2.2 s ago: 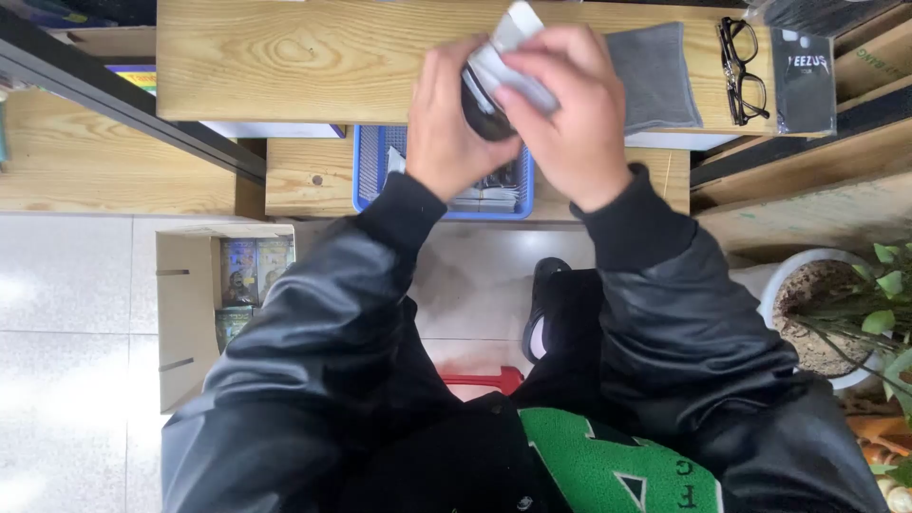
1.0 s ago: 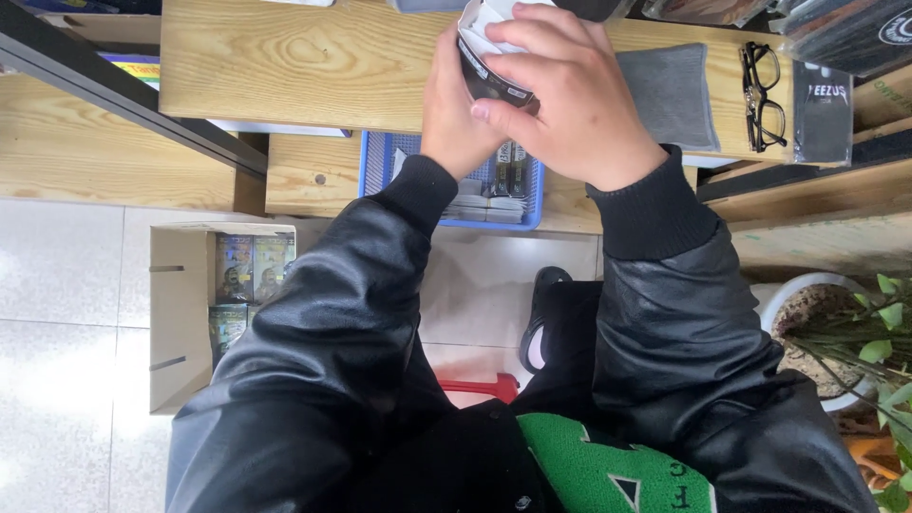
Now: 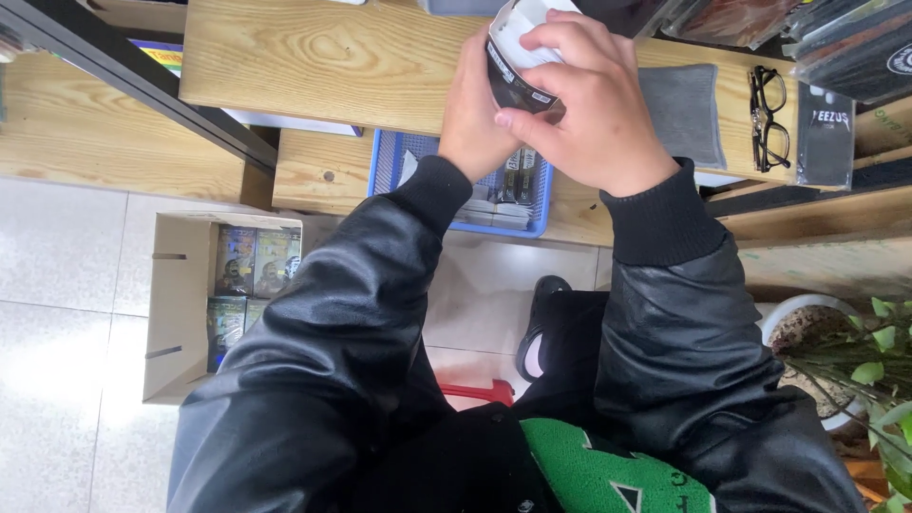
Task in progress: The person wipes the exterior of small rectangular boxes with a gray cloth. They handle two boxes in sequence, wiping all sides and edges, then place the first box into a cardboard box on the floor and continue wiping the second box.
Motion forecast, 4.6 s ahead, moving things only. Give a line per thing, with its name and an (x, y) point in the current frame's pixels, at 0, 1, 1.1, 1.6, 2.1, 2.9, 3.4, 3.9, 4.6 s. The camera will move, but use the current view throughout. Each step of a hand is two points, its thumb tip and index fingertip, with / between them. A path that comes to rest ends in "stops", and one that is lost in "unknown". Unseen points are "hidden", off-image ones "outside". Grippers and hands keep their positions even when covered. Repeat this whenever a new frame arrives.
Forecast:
holographic screen protector box marked XR-11: (524, 74) (522, 69) (521, 70) (522, 73) (522, 82) (533, 86) (532, 84) (530, 86) (539, 109)
left hand: (560, 111)/(502, 21) (556, 107)/(494, 17) (555, 103)/(495, 18) (549, 102)/(491, 21) (522, 86)/(483, 27) (519, 78)/(526, 63) (516, 71)/(528, 54) (527, 88)/(522, 75) (538, 108)/(535, 72)
right hand: (502, 118)/(523, 91) (507, 99)/(525, 71) (512, 96)/(527, 72) (518, 95)/(529, 67) (562, 81)/(567, 52) (566, 80)/(573, 61) (585, 60)/(580, 44) (564, 77)/(574, 62) (564, 90)/(576, 68)

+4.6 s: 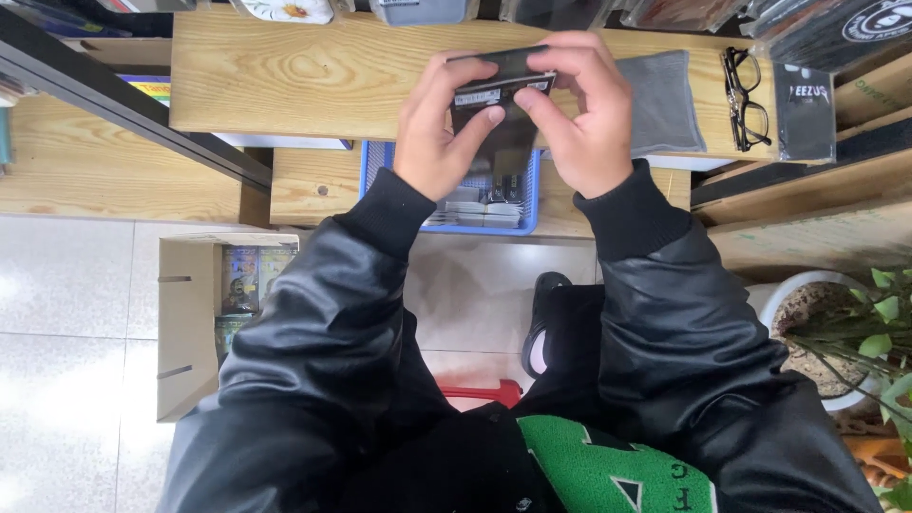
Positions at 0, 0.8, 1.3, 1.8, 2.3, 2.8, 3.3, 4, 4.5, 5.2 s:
holographic screen protector box marked XR-11: (500, 107) (488, 159) (506, 175) (401, 127) (355, 116) (401, 124) (506, 215) (496, 202) (458, 169) (488, 213)
gray cleaning cloth: (654, 101) (654, 101) (654, 101) (645, 103) (659, 112) (608, 138) (552, 168) (508, 190) (468, 244) (496, 195)
left hand: (499, 106)/(491, 72) (442, 158)/(414, 108) (487, 215)/(499, 153) (422, 184)/(417, 119) (334, 144)/(408, 109) (367, 147)/(399, 114) (488, 212)/(517, 158) (460, 199)/(494, 162) (415, 161)/(476, 159) (492, 207)/(501, 164)
right hand: (523, 87)/(530, 64) (493, 209)/(500, 175) (521, 168)/(543, 103) (670, 110)/(664, 150) (688, 127)/(687, 151) (639, 101)/(652, 105) (509, 229)/(533, 227) (473, 317)/(468, 217) (448, 358)/(433, 233) (499, 262)/(504, 145)

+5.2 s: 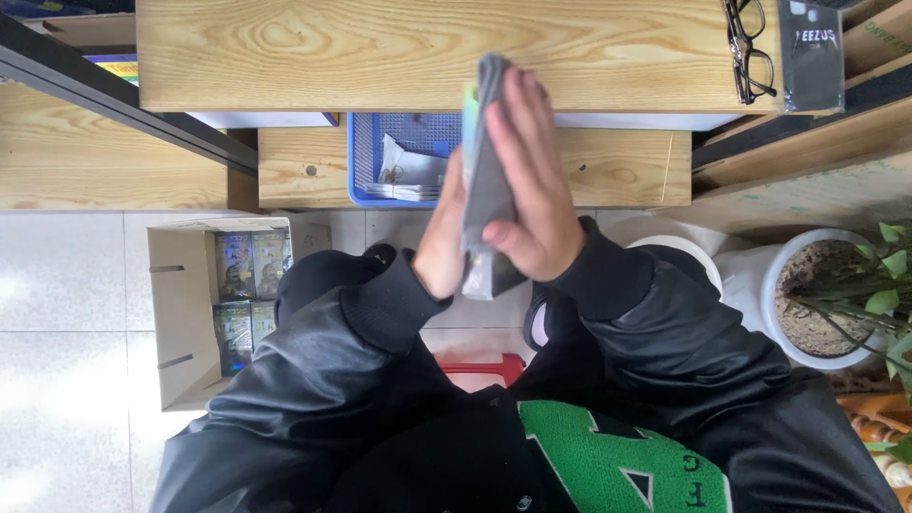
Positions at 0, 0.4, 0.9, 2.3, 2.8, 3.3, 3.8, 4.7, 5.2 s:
holographic screen protector box marked XR-11: (482, 185) (425, 142) (334, 113) (376, 149) (462, 198) (471, 206) (490, 219) (485, 167) (494, 149)
gray cleaning cloth: (487, 164) (448, 195) (521, 172) (514, 204) (557, 147) (538, 164) (556, 149) (570, 160) (583, 126)
left hand: (484, 178)/(493, 132) (389, 133)/(438, 117) (278, 129)/(301, 85) (484, 179)/(447, 123) (513, 201)/(494, 155) (499, 204)/(489, 140) (496, 201)/(503, 148) (459, 173)/(466, 126) (456, 184)/(461, 135)
right hand: (494, 236)/(494, 108) (430, 270)/(429, 180) (571, 136)/(499, 119) (523, 209)/(513, 156) (619, 125)/(549, 86) (588, 126)/(528, 99) (625, 108)/(521, 91) (584, 251)/(571, 144) (597, 158)/(570, 73)

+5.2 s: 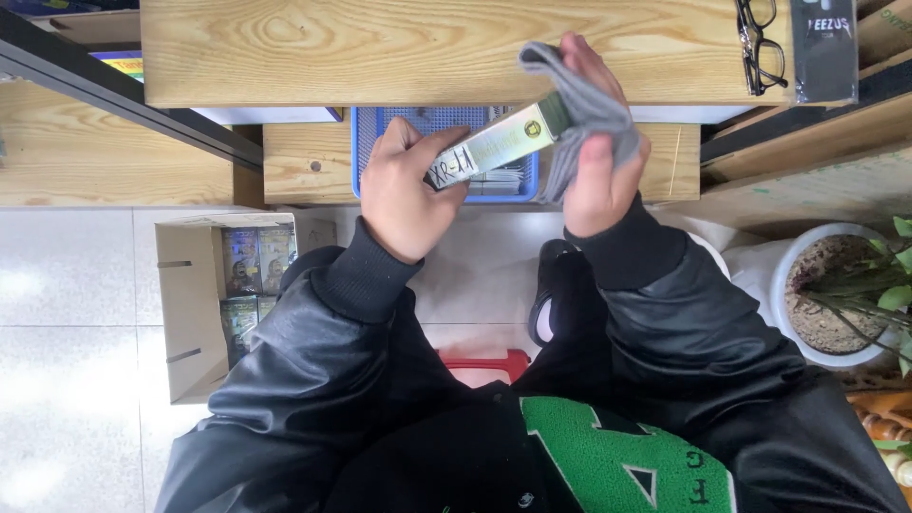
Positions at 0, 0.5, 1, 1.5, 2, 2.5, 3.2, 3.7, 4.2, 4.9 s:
holographic screen protector box marked XR-11: (494, 143) (486, 138) (386, 65) (386, 76) (381, 86) (383, 83) (398, 86) (301, 148) (205, 263) (253, 281)
gray cleaning cloth: (581, 117) (568, 119) (633, 69) (629, 54) (651, 54) (642, 57) (653, 49) (640, 90) stops
left hand: (456, 178)/(461, 129) (463, 183)/(461, 146) (423, 125)/(407, 104) (419, 129)/(410, 113) (419, 138)/(409, 119) (418, 135)/(408, 119) (424, 135)/(421, 112) (343, 154)/(347, 144) (238, 270)/(213, 260) (276, 280)/(258, 284)
right hand: (595, 149)/(569, 62) (591, 141)/(551, 63) (727, 23)/outside (668, 43)/(657, 18) (700, 35)/(743, 26) (646, 59)/(650, 50) (609, 63)/(622, 20) (615, 68)/(621, 42) (665, 166)/(672, 145) (642, 200)/(637, 193)

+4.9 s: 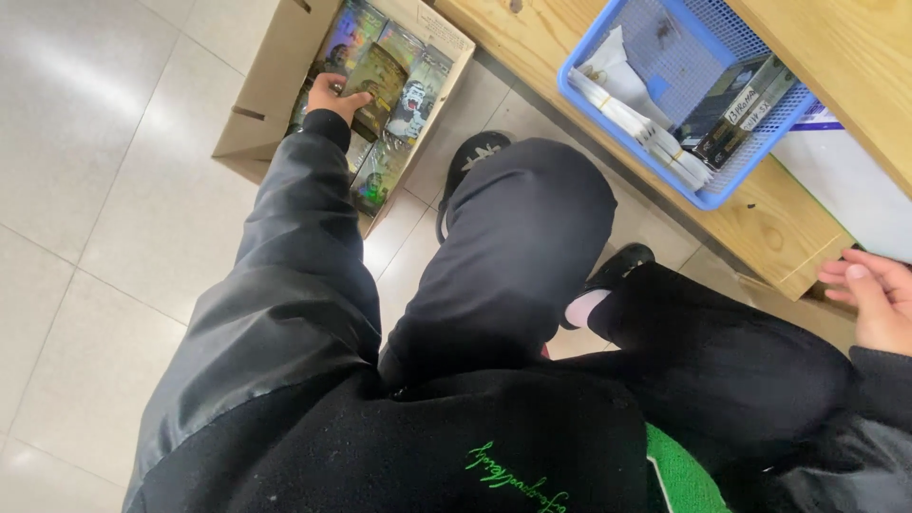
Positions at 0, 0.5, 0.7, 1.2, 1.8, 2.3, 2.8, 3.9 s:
left hand: (368, 95)/(345, 86) (339, 100)/(338, 93) (344, 98)/(339, 86) (323, 101)/(324, 94) (363, 126)/(369, 120) (507, 227)/(516, 162) (596, 265)/(600, 214) (307, 332)/(312, 320)
right hand: (855, 266)/(848, 252) (860, 271)/(849, 255) (857, 268)/(846, 252) (869, 271)/(858, 252) (889, 292)/(877, 275) (836, 356)/(862, 326) (831, 351)/(828, 332) (827, 348)/(803, 339)

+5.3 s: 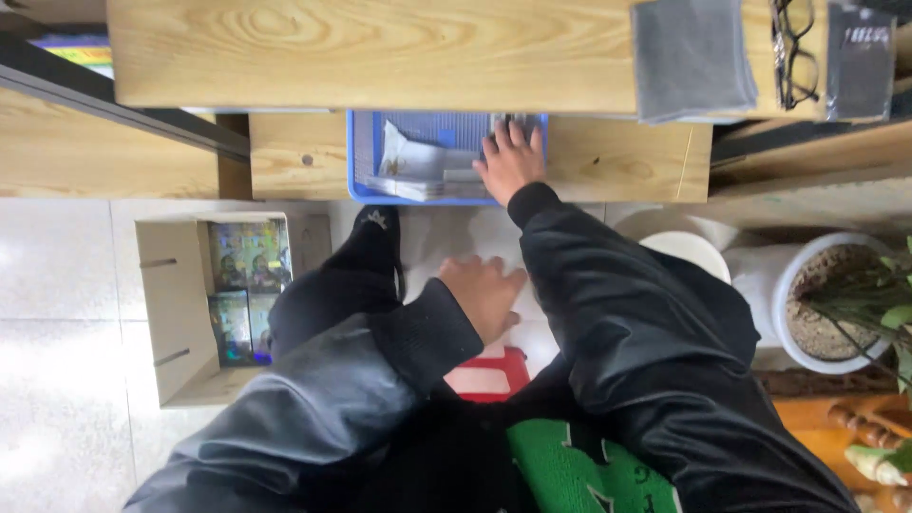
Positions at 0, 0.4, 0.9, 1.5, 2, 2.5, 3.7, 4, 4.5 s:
gray cleaning cloth: (693, 57) (693, 57) (693, 57) (693, 57) (693, 57) (693, 57) (685, 58) (625, 123) (579, 176)
holographic screen protector box with gorilla print: (500, 128) (500, 128) (490, 140) (488, 218) (463, 182) (454, 219) (403, 163) (407, 129) (401, 75)
left hand: (512, 317)/(517, 280) (518, 315)/(523, 280) (518, 318)/(524, 276) (491, 242)/(444, 222) (436, 124)/(485, 101) (402, 127)/(488, 103) (391, 114)/(393, 102) (387, 101)/(387, 96) (402, 93)/(344, 32)
right hand: (473, 162)/(486, 139) (475, 163)/(481, 152) (497, 119)/(499, 110) (535, 167)/(524, 142) (489, 291)/(466, 265) (474, 286)/(492, 218) (663, 105)/(649, 89) (652, 86)/(678, 133) (607, 122)/(607, 149)

